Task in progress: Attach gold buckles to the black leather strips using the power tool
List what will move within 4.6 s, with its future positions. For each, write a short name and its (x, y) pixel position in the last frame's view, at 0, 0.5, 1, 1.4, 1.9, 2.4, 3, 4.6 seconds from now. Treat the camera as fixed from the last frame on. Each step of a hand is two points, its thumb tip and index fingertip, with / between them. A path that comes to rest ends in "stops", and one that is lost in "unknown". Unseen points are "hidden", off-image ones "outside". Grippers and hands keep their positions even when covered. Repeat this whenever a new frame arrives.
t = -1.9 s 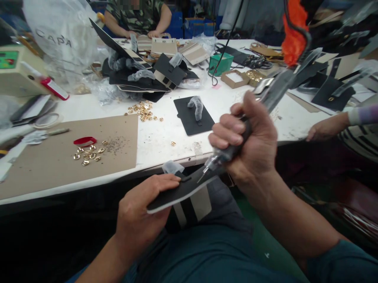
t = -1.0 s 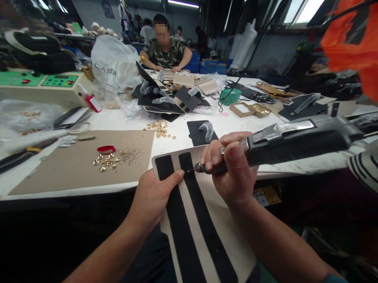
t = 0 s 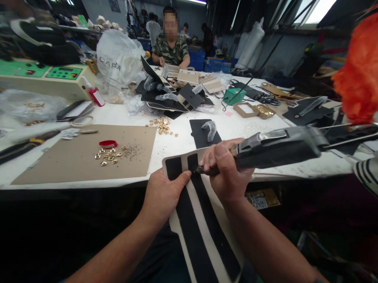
grey electric screwdriver: (263, 151) (259, 152) (254, 154) (258, 155) (261, 157) (285, 144) (264, 160) (268, 168)
beige and black leather panel with strips: (203, 218) (206, 222) (207, 226) (208, 225) (214, 232) (209, 229) (208, 221) (205, 224)
left hand: (192, 170)/(189, 166) (192, 173)/(190, 170) (193, 174)/(191, 173) (194, 176)/(194, 173) (197, 178)/(197, 174) (193, 180)/(188, 172) (193, 182)/(189, 177) (192, 185)/(196, 183)
right hand: (217, 143)/(222, 158) (211, 153)/(219, 163) (205, 158)/(216, 162) (209, 158)/(219, 165) (218, 159)/(224, 167) (264, 143)/(261, 141) (254, 157)/(255, 163) (203, 184)/(206, 188)

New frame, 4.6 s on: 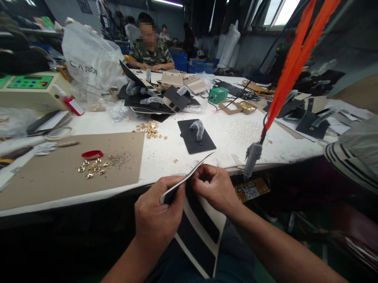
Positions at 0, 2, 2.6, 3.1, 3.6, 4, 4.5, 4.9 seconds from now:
beige and black leather panel with strips: (198, 220) (175, 212) (153, 219) (149, 223) (167, 193) (171, 203) (187, 227) (193, 229)
gold buckle: (175, 160) (175, 160) (175, 160) (171, 160) (168, 169) (164, 181) (188, 192) (191, 195)
left hand: (183, 185)/(186, 183) (144, 181)/(143, 177) (127, 190)/(119, 186) (131, 194)/(129, 192) (145, 208)/(140, 206) (151, 211)/(156, 209) (174, 226)/(182, 219) (179, 228)/(187, 223)
right hand: (193, 183)/(196, 187) (212, 180)/(220, 189) (198, 180)/(197, 184) (174, 163)/(170, 161) unknown

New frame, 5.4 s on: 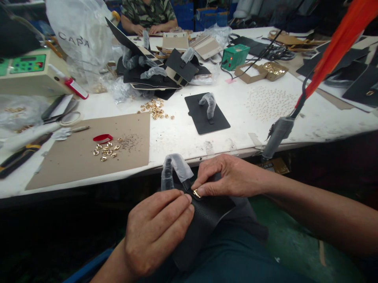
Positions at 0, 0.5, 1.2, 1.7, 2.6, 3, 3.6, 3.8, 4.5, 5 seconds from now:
beige and black leather panel with strips: (201, 222) (191, 214) (173, 201) (184, 214) (196, 236) (190, 224) (191, 223) (193, 223) (203, 245) (203, 240)
gold buckle: (197, 194) (189, 187) (185, 191) (183, 194) (193, 222) (188, 211) (191, 213) (192, 211) (200, 223) (201, 219)
left hand: (186, 220)/(193, 212) (178, 209)/(185, 202) (176, 158)/(175, 153) (174, 217)/(183, 213) (187, 231)/(193, 216) (181, 222)/(192, 212) (179, 218)/(193, 212) (180, 222)/(195, 216) (185, 234)/(200, 220) (192, 230)/(204, 219)
right hand: (197, 197)/(193, 197) (207, 221)/(187, 191) (185, 158)/(188, 162) (201, 191)/(182, 193) (209, 213)/(188, 213) (207, 204)/(183, 202) (209, 203)/(189, 208) (209, 205)/(195, 207) (215, 213)/(204, 218) (217, 210)/(200, 214)

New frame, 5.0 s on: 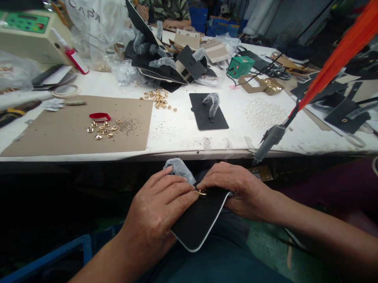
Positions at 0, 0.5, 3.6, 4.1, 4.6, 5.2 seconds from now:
beige and black leather panel with strips: (198, 215) (190, 188) hidden hidden (178, 147) (179, 149)
gold buckle: (202, 192) (195, 177) hidden hidden hidden hidden
left hand: (189, 206)/(201, 198) (180, 191)/(191, 183) unknown
right hand: (213, 193)/(197, 193) (204, 180)/(194, 186) unknown

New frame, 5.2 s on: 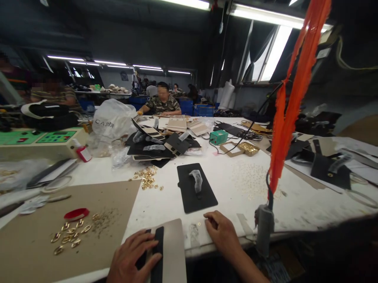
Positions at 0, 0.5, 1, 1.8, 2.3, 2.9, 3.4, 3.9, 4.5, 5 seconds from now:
beige and black leather panel with strips: (165, 253) (165, 251) (166, 249) (160, 262) (165, 264) (168, 263) hidden hidden outside outside
right hand: (209, 221)/(204, 219) (200, 223)/(198, 211) (199, 213)/(197, 209) (171, 262)/(165, 244) (190, 243)/(179, 241) (203, 225)/(201, 225) (201, 221)/(202, 223) (202, 219)/(201, 223) (161, 248)/(159, 255) (163, 244)/(162, 252)

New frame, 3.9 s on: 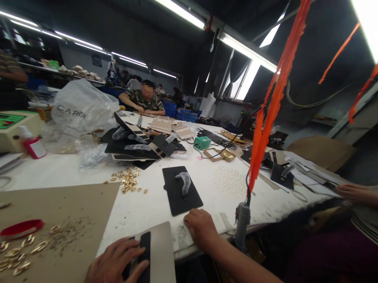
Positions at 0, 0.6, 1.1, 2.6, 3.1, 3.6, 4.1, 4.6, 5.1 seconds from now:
beige and black leather panel with strips: hidden outside outside outside outside (143, 273) outside outside outside
right hand: (192, 219)/(191, 224) (153, 252)/(151, 259) (154, 247)/(153, 256) (152, 257)/(152, 261) unknown

